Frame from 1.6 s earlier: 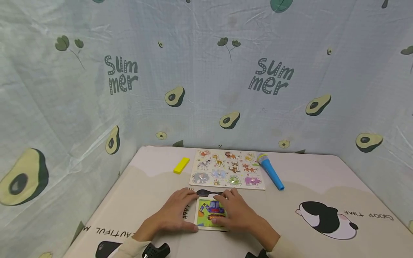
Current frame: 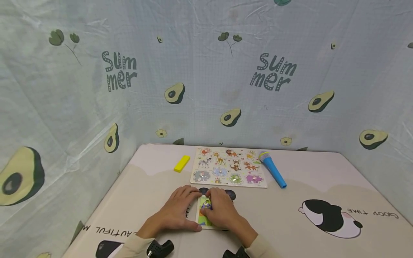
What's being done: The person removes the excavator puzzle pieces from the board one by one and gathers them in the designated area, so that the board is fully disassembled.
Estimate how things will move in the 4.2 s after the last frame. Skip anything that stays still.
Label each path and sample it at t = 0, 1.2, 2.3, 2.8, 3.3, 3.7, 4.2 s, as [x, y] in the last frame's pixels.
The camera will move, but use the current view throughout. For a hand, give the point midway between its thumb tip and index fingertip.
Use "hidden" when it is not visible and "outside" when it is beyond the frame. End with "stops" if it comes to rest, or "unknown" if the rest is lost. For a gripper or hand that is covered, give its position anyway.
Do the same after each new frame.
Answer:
green corner puzzle piece with excavator arm: [205, 202] [225, 189] [234, 190] stops
right hand: [200, 203] [222, 187] [232, 188] [231, 190] [226, 186] [212, 194] [205, 204]

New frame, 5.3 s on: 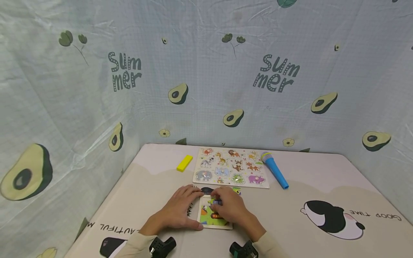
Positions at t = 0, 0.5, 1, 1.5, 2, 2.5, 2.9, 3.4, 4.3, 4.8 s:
green edge puzzle piece with cab window: [215, 202] [215, 202] [214, 202] [216, 197] [234, 190] [244, 189] [245, 190] [246, 191] [245, 191] hidden
right hand: [207, 202] [208, 203] [209, 204] [213, 195] [231, 187] [243, 186] [246, 188] [247, 190] [247, 190] [240, 186]

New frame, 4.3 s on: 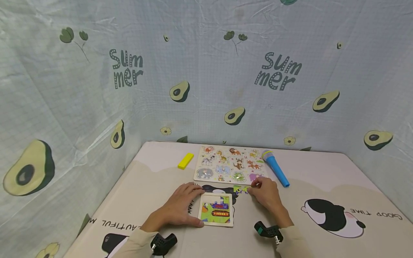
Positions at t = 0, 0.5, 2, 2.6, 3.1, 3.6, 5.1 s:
green corner puzzle piece with cab rear: [225, 200] [225, 200] [227, 199] [231, 192] [246, 182] [257, 182] [258, 191]
right hand: [248, 188] [240, 184] [218, 202] [224, 192] [242, 181] [253, 179] [258, 188]

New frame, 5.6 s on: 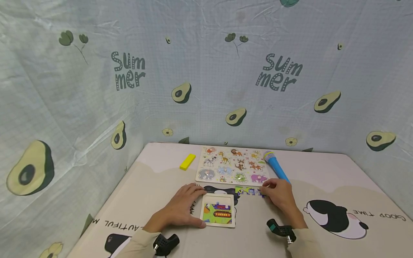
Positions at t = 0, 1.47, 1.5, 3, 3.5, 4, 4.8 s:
green puzzle piece with orange bucket: [208, 209] [208, 209] [208, 209] [208, 208] [209, 207] [212, 204] [240, 197]
right hand: [259, 186] [209, 205] [208, 206] [208, 207] [208, 204] [212, 201] [237, 195]

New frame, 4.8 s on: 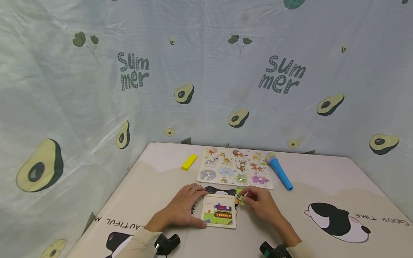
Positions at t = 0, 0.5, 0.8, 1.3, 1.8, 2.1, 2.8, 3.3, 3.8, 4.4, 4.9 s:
purple and red center puzzle piece: [219, 209] [219, 209] [219, 209] [219, 209] [219, 209] [219, 209] [219, 209] [219, 208] [220, 207] [223, 202] [246, 199]
right hand: [238, 196] [241, 199] [242, 200] [241, 200] [241, 199] [238, 198] [215, 209] [216, 206] [215, 205] [218, 200] [243, 195]

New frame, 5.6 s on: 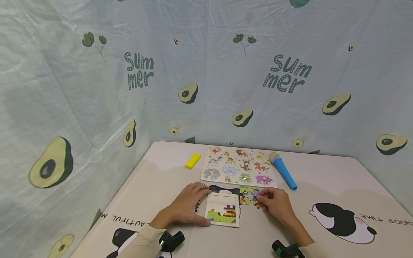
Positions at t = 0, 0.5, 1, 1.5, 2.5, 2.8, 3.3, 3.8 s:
right hand: [255, 197] [254, 197] [253, 198] [253, 197] [231, 203] [227, 207] stops

